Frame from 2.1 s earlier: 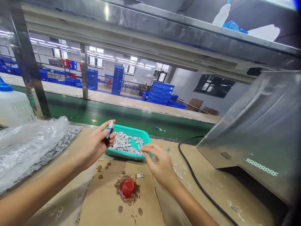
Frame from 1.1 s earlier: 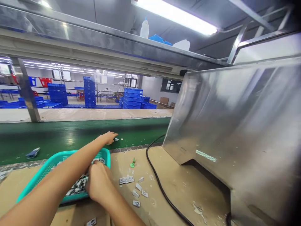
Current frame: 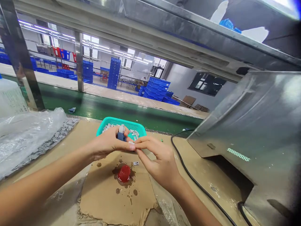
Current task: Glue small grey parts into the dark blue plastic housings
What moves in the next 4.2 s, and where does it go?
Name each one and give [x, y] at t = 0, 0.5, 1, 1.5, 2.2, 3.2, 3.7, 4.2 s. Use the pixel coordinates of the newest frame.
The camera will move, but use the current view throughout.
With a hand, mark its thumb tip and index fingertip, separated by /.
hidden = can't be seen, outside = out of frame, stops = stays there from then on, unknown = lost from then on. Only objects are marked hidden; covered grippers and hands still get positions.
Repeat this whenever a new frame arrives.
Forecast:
dark blue plastic housing: [121, 134] [117, 131] [122, 131] [125, 137] [130, 156] [99, 116] [94, 117] [91, 117]
dark blue plastic housing: [186, 130] [186, 130] [186, 130] [186, 130] [186, 130] [186, 130] [186, 130] [188, 107]
small grey part: [133, 144] [132, 166] [128, 168] [132, 160] [140, 156] hidden hidden hidden
left hand: [137, 147]/[127, 135] [121, 136]/[123, 131] [124, 133]/[127, 128] [126, 139]/[130, 129] [129, 159]/[132, 143] [109, 116]/[107, 106] [108, 112]/[109, 108] [158, 118]/[156, 118]
right hand: [140, 146]/[134, 149] [138, 169]/[135, 173] [134, 170]/[131, 175] [137, 163]/[131, 166] [146, 160]/[142, 155] [145, 133]/[145, 118] [133, 141]/[126, 140] [134, 139]/[127, 136]

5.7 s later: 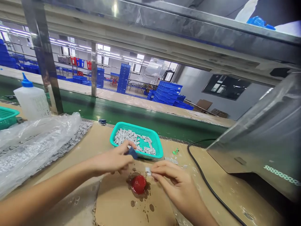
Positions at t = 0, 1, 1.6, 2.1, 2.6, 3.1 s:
dark blue plastic housing: [132, 152] [141, 152] [150, 166] [150, 159] [153, 158] [107, 120]
small grey part: [148, 170] [147, 172] [152, 166] [146, 160] hidden hidden
left hand: [137, 161]/[139, 151] [139, 156]/[138, 151] [146, 172]/[147, 169] [150, 160]/[146, 151] [146, 157]/[143, 144] [105, 120]/[106, 113]
right hand: [154, 171]/[148, 175] [153, 177]/[148, 180] [156, 169]/[154, 168] [156, 174]/[146, 166] [153, 181]/[141, 165] [173, 163]/[168, 150]

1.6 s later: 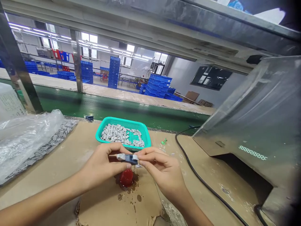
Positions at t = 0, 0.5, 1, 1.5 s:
dark blue plastic housing: [128, 158] [124, 150] [128, 149] [92, 116]
small grey part: [135, 158] [130, 152] hidden hidden
left hand: [130, 164]/[132, 161] [133, 152]/[131, 143] [129, 149]/[129, 137] [91, 116]/[92, 109]
right hand: [140, 160]/[137, 160] [139, 165]/[128, 158] [137, 172]/[123, 158] [158, 152]/[151, 140]

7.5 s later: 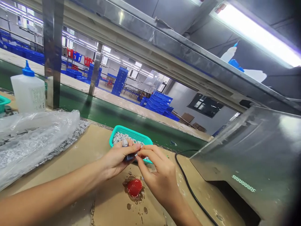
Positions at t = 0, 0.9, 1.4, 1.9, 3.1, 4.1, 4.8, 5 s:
dark blue plastic housing: [128, 151] [128, 150] [134, 149] [132, 148] [139, 164] [110, 125] [107, 112] [105, 111]
small grey part: [137, 154] [142, 180] [139, 185] [139, 183] [146, 165] hidden hidden hidden
left hand: [143, 143]/[134, 145] [134, 145]/[132, 143] [138, 156]/[135, 145] [135, 151]/[136, 143] [142, 170]/[143, 155] [115, 122]/[115, 119] [110, 111]/[112, 111] [109, 111]/[109, 111]
right hand: [142, 155]/[137, 157] [150, 183]/[146, 185] [145, 189]/[140, 192] [147, 186]/[141, 189] [150, 169]/[146, 167] [150, 147]/[144, 139] [146, 156]/[136, 152] [144, 155]/[137, 153]

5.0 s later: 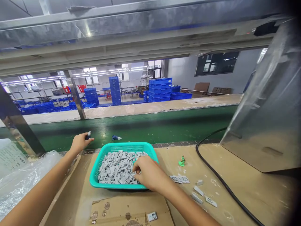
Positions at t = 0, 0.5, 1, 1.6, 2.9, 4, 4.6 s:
dark blue plastic housing: [88, 136] [84, 141] [84, 141] [84, 141] [84, 141] hidden hidden
dark blue plastic housing: [116, 137] [107, 141] hidden outside outside outside outside
small grey part: hidden hidden [102, 192] outside outside [114, 213] [107, 207]
left hand: [91, 133]/[92, 133] [108, 131]/[109, 133] [104, 190]/[103, 201] outside [103, 196]/[108, 181] [109, 221]/[116, 202] [106, 215]/[112, 195]
right hand: [142, 174]/[132, 175] [137, 165]/[137, 174] [107, 193]/[97, 202] outside outside [120, 219]/[114, 220] outside/[99, 218]

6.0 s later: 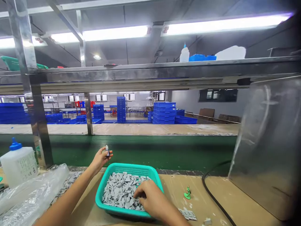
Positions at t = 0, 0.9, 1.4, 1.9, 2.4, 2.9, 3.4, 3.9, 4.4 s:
dark blue plastic housing: [107, 153] [47, 172] stops
small grey part: hidden hidden hidden [137, 181] [134, 182] [132, 214] outside outside outside
left hand: [110, 151]/[109, 148] [97, 151]/[98, 150] [117, 153]/[118, 153] [139, 182]/[136, 181] [135, 183]/[134, 180] [123, 175]/[127, 169] [96, 168]/[101, 164] [100, 167]/[99, 154] [101, 168]/[102, 161]
right hand: [145, 197]/[133, 197] [144, 190]/[136, 192] [139, 187]/[134, 186] [138, 184]/[133, 180] [140, 183]/[134, 184] [144, 201]/[141, 205] outside outside outside

